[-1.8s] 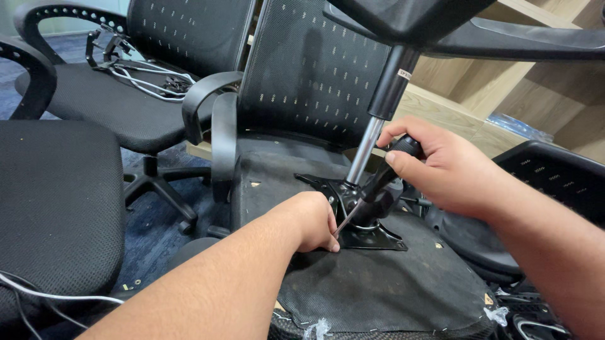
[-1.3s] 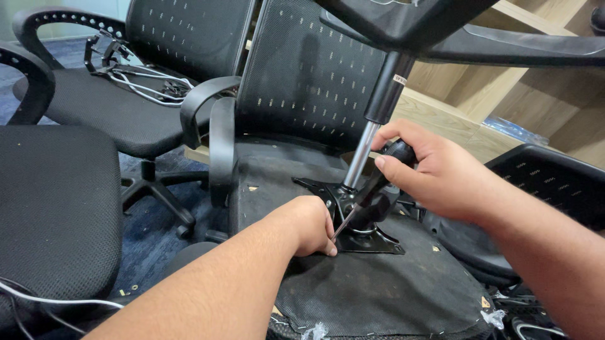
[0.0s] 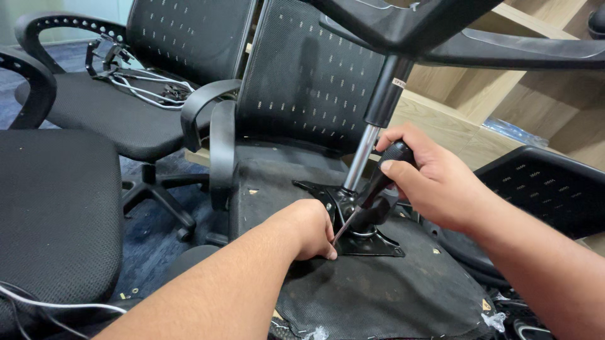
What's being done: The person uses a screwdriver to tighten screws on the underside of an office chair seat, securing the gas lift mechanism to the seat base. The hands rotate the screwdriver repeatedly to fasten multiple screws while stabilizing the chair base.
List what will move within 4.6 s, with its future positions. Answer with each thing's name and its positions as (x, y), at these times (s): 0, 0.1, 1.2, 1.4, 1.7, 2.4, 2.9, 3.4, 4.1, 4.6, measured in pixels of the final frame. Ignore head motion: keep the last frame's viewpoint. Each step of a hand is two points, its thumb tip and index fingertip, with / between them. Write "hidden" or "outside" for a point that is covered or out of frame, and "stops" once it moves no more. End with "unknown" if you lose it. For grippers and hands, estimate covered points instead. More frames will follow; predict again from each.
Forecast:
black-handled screwdriver: (372, 190) (374, 190) (371, 191) (373, 190) (375, 192) (383, 188) (411, 189) (424, 193) (432, 199) (427, 215)
left hand: (333, 260)/(330, 248) (332, 259)/(329, 247) (333, 260)/(330, 247) (333, 260)/(331, 248) (332, 262)/(331, 248) (329, 254)/(335, 249) (332, 246)/(334, 246) (346, 265)/(340, 260) (343, 245)/(341, 246) (347, 273)/(337, 269)
right hand: (385, 167)/(378, 152) (381, 163)/(388, 159) (376, 166)/(376, 157) (386, 166)/(379, 150) (379, 166)/(384, 160) (399, 172)/(397, 153) (432, 166)/(427, 153) (448, 170)/(443, 158) (465, 177)/(458, 166) (454, 196)/(447, 186)

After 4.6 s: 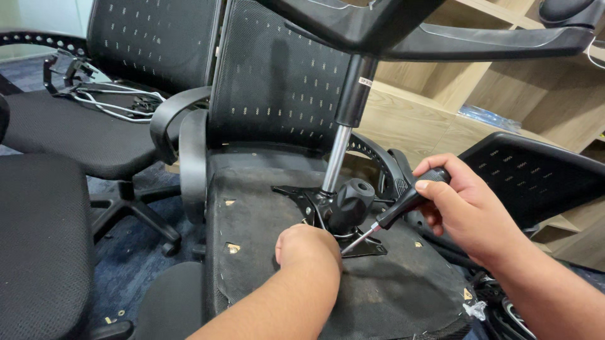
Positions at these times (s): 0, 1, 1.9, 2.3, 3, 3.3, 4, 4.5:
black-handled screwdriver: (399, 208) (392, 208) (393, 209) (388, 209) (383, 208) (383, 205) (354, 186) (338, 181)
left hand: (328, 273)/(318, 269) (310, 247)/(312, 245) (313, 248)/(312, 240) (300, 253)/(302, 246) (304, 254)/(303, 249) (303, 253)/(304, 248) (308, 253)/(309, 244) (313, 245)/(313, 240)
right hand: (423, 187)/(416, 177) (418, 186)/(413, 177) (415, 182)/(415, 176) (416, 184)/(416, 178) (413, 199)/(410, 175) (417, 201)/(412, 171) (378, 162)/(372, 146) (342, 150)/(340, 135)

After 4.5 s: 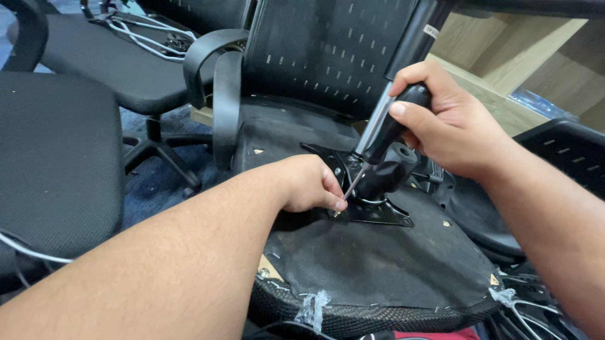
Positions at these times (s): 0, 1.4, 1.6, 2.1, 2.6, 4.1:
black-handled screwdriver: (382, 144) (393, 145) (392, 147) (390, 146) (387, 146) (455, 193)
right hand: (394, 110)/(394, 94) (413, 113)/(406, 108) (407, 121)/(404, 110) (397, 117)/(398, 109) (399, 115)/(404, 113) (504, 161)/(485, 168)

